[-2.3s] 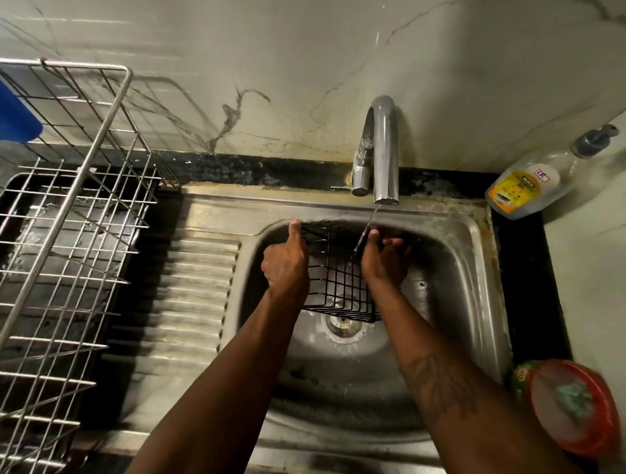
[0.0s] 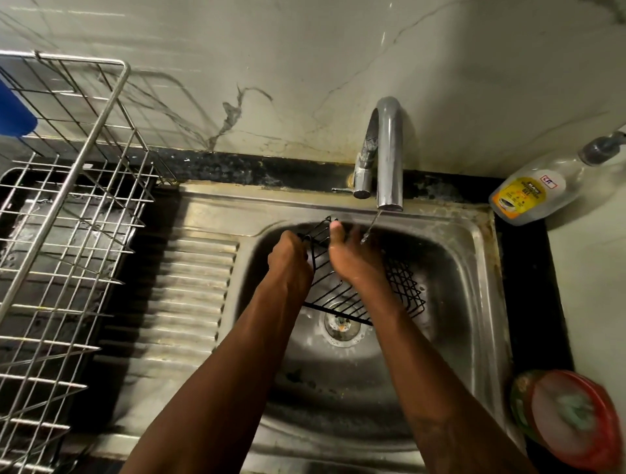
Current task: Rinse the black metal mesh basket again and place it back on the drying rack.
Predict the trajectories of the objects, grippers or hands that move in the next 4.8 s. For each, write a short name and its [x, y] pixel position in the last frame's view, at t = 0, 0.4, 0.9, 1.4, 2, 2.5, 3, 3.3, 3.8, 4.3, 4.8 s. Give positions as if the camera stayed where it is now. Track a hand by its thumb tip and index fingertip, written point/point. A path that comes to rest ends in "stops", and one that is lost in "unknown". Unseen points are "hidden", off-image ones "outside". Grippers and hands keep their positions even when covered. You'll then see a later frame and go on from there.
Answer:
black wire mesh basket: [357, 276] [347, 272] [369, 278] [380, 274] [375, 272] [354, 274] [347, 264] [346, 264] [344, 265] [346, 275] [345, 268]
left hand: [296, 236]/[299, 239] [306, 223]/[309, 240] [391, 232]/[382, 242] [400, 236]/[386, 251] [399, 230]/[381, 251] [365, 216]/[356, 244] [327, 206]/[334, 238] [319, 205]/[322, 229] [316, 212]/[311, 242] [313, 232]/[305, 261] [344, 220]/[345, 245]
right hand: [337, 225]/[358, 227] [363, 239]/[364, 219] [390, 210]/[382, 225] [402, 185]/[397, 225] [416, 195]/[399, 226] [377, 206]/[366, 233] [352, 217]/[344, 241] [367, 216]/[359, 245] [386, 221]/[382, 258] [374, 235]/[388, 267] [350, 221]/[369, 252]

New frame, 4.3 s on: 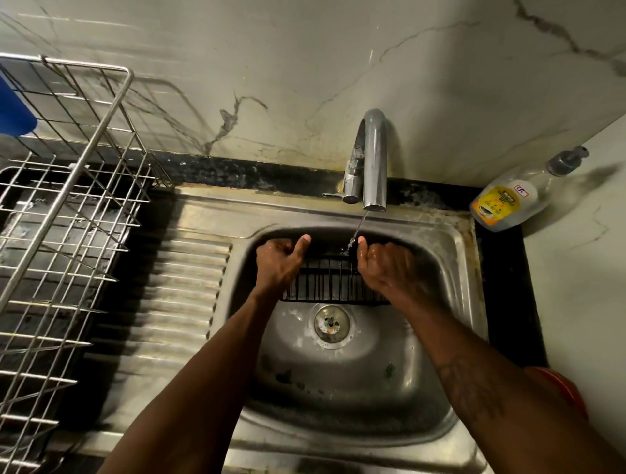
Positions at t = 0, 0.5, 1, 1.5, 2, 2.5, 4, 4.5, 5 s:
black wire mesh basket: [335, 277] [333, 269] [346, 271] [340, 269] [339, 266] [342, 268] hidden [336, 259] [343, 282]
left hand: [304, 235]/[296, 263] [333, 223]/[334, 247] [338, 201]/[337, 243] [306, 212]/[314, 232] [306, 216]/[309, 239] [300, 214]/[300, 248] unknown
right hand: [362, 238]/[374, 269] [338, 223]/[356, 253] [344, 209]/[351, 234] [323, 219]/[334, 238] [374, 227]/[367, 259] [313, 225]/[316, 247] unknown

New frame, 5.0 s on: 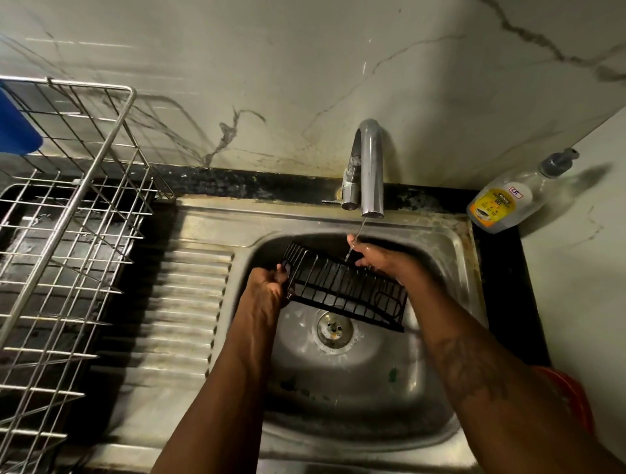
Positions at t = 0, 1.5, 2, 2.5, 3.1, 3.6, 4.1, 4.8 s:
black wire mesh basket: [344, 287] [327, 282] [330, 284] [337, 287] [352, 301] [338, 307] [332, 330] [333, 319]
chrome faucet lever: [332, 202] [332, 202] [341, 197] [349, 198] stops
left hand: [275, 271]/[279, 264] [283, 239]/[296, 252] [292, 231]/[301, 251] [305, 237]/[315, 252] [291, 251]/[296, 280] [247, 248]/[282, 283] [286, 281]/[279, 294] [272, 291]/[264, 279]
right hand: [337, 235]/[355, 257] [334, 218]/[330, 216] [344, 197]/[347, 192] [364, 227]/[366, 223] [416, 271]/[414, 269] [404, 293]/[396, 291] [398, 299]/[403, 313] [403, 322]/[424, 306]

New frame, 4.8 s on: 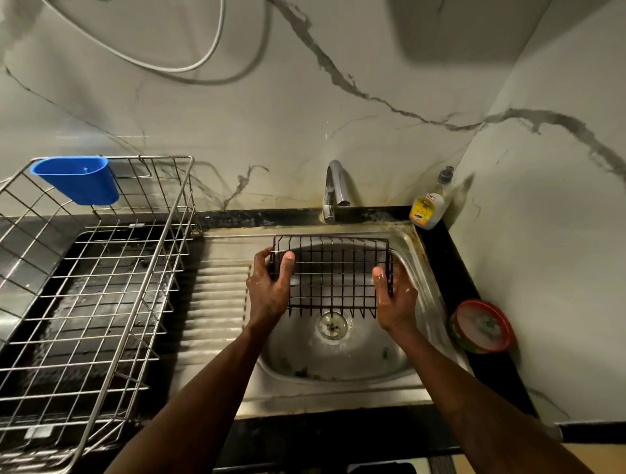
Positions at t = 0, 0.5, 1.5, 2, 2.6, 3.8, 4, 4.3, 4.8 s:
black wire mesh basket: [331, 277] [329, 302] [324, 281] [318, 297] [277, 265] [36, 291] [61, 298] [77, 298] [84, 300]
left hand: [291, 257]/[282, 259] [289, 264]/[280, 286] [284, 260]/[279, 267] [274, 265]/[264, 295] [210, 257]/[195, 266] outside outside/[9, 341] [16, 334]/[13, 337] [38, 333]/[38, 333]
right hand: [373, 266]/[387, 265] [371, 268]/[380, 289] [371, 261]/[369, 277] [361, 260]/[362, 287] [333, 216]/[326, 223] [49, 198]/[67, 213] [70, 218]/[90, 234] [85, 224]/[101, 238] [96, 228]/[118, 243]

